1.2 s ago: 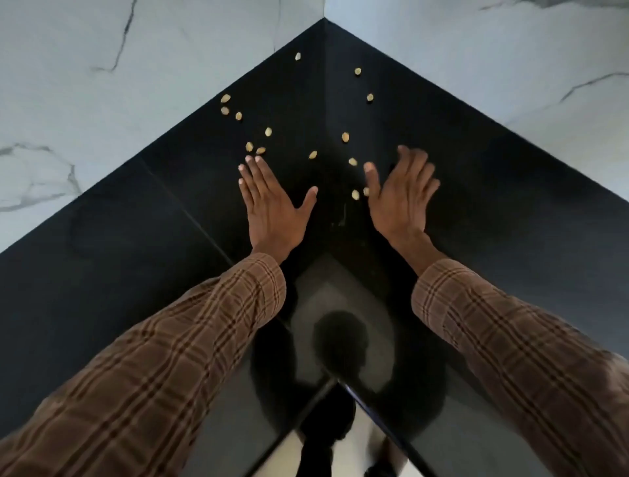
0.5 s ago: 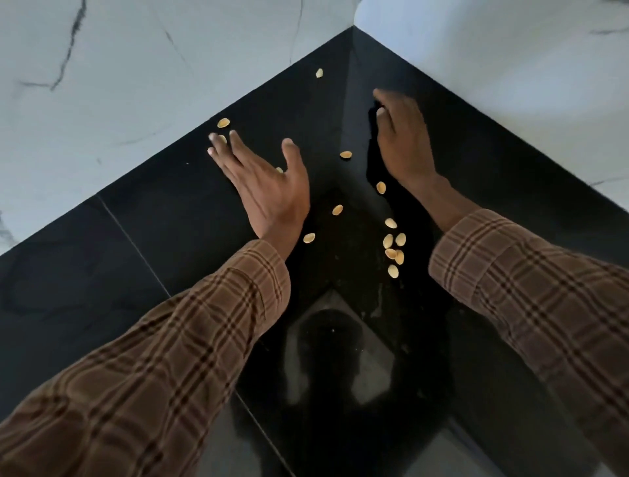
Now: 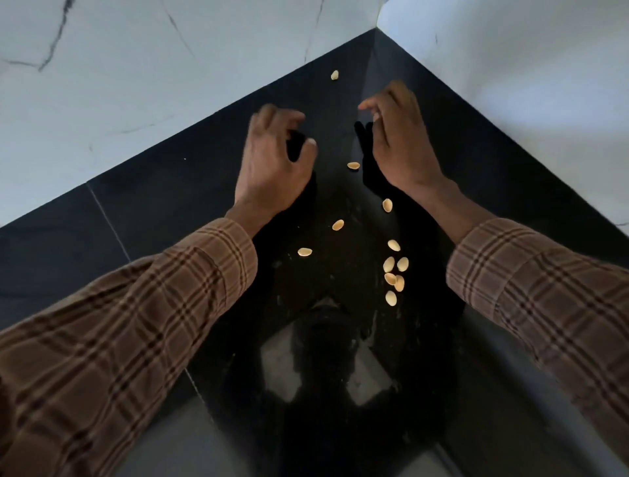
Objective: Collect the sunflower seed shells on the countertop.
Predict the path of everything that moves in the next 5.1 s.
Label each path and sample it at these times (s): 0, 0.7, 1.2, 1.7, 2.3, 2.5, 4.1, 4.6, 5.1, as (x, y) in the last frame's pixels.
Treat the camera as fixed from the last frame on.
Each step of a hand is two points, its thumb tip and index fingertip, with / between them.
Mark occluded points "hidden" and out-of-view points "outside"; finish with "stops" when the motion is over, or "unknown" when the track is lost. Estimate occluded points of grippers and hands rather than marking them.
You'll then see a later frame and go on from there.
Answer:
pale tan seed shells: (369, 241) (374, 248) (370, 231) (375, 279) (376, 263) (375, 271) (368, 276) (323, 283) (284, 289)
left hand: (312, 139)/(300, 120) (319, 144)/(311, 125) (331, 183)/(334, 155) (337, 268)/(341, 234) (337, 255)/(338, 227) (315, 246)/(333, 232) (238, 252)/(309, 230) unknown
right hand: (382, 115)/(368, 108) (347, 154)/(330, 155) (381, 166)/(364, 143) (397, 233)/(367, 215) (365, 156)/(338, 143) (367, 178)/(342, 182) (358, 191)/(353, 239) unknown

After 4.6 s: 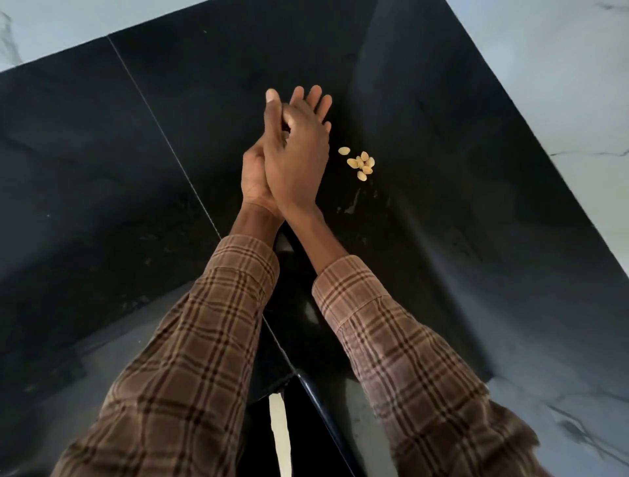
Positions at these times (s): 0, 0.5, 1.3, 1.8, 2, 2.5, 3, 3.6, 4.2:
pale tan seed shells: (324, 152) (291, 157) stops

